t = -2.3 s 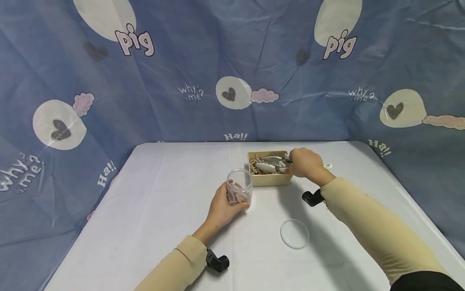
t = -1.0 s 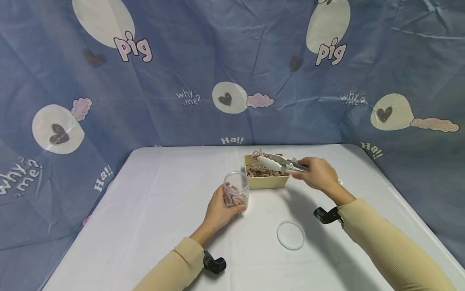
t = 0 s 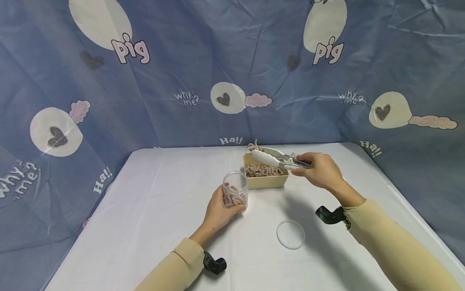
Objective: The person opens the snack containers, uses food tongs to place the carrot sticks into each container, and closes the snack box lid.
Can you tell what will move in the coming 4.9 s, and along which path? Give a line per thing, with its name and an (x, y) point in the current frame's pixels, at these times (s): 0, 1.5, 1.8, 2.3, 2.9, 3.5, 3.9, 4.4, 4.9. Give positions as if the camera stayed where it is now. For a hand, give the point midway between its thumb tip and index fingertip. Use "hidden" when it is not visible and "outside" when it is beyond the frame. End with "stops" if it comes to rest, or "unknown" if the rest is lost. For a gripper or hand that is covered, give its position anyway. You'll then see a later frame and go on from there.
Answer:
white-tipped food tongs: (286, 161) (272, 169) (268, 172) (267, 177) (267, 177) (266, 177) (266, 177) (262, 173) (264, 171)
bunch of pinkish-brown snack sticks: (252, 148) (234, 158) (229, 164) (229, 171) (228, 173) (228, 176) (230, 187) hidden hidden
right hand: (290, 164) (277, 172) (274, 176) (272, 179) (271, 180) (270, 179) (272, 178) (263, 175) (265, 174)

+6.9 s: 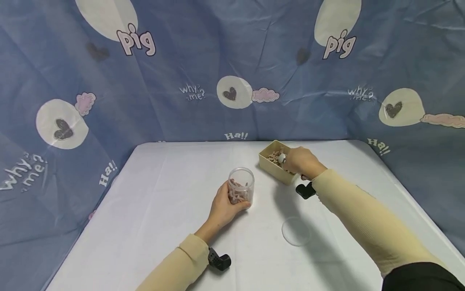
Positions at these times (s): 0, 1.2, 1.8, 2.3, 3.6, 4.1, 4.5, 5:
white-tipped food tongs: (285, 159) (294, 162) (294, 162) (299, 160) (311, 153) (309, 151) (305, 154) (295, 157)
bunch of pinkish-brown snack sticks: hidden hidden (275, 156) (274, 151) (283, 139) (278, 135) (272, 137) (262, 141)
right hand: (286, 168) (300, 168) (300, 168) (302, 167) (314, 159) (313, 158) (309, 159) (302, 163)

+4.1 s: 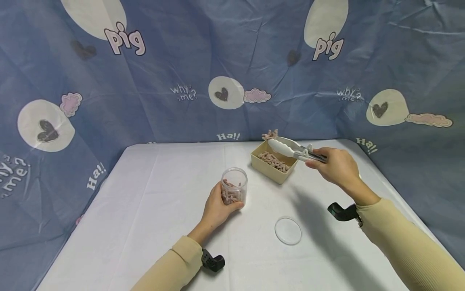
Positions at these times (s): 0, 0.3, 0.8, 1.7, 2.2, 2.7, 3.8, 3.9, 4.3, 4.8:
white-tipped food tongs: (300, 151) (296, 153) (287, 157) (276, 169) (272, 173) (270, 175) (271, 177) (271, 177) (271, 171) (268, 167)
bunch of pinkish-brown snack sticks: (270, 135) (264, 137) (254, 141) (239, 155) (235, 161) (232, 165) (231, 183) hidden hidden hidden
right hand: (304, 157) (300, 158) (294, 163) (282, 174) (279, 177) (277, 179) (278, 180) (277, 180) (274, 174) (271, 165)

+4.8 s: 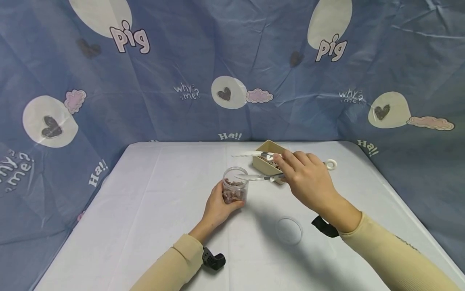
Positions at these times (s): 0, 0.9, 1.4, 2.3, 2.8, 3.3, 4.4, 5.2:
white-tipped food tongs: (270, 167) (291, 160) (285, 162) (283, 159) (283, 159) (281, 159) (290, 156) (293, 157)
right hand: (274, 164) (295, 169) (289, 169) (286, 167) (287, 166) (286, 164) (293, 161) (296, 162)

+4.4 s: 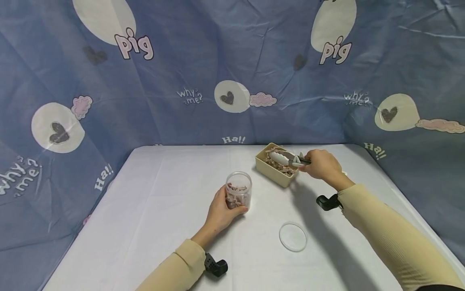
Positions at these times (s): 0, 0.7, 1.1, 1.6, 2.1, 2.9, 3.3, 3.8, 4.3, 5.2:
white-tipped food tongs: (294, 160) (297, 161) (298, 165) (299, 163) (300, 161) (300, 159) (297, 157) (290, 156) (283, 157) (281, 165)
clear plastic snack jar: (238, 192) (238, 191) (239, 191) (238, 192) (238, 191) (239, 191) (239, 191) (239, 191) (239, 191) (245, 185)
bunch of pinkish-brown snack sticks: (273, 153) (275, 154) (274, 159) (277, 155) (277, 152) (276, 149) (272, 146) (264, 145) (254, 145) (247, 153)
right hand: (297, 165) (300, 166) (301, 171) (302, 168) (303, 166) (303, 166) (300, 164) (294, 162) (289, 162) (285, 169)

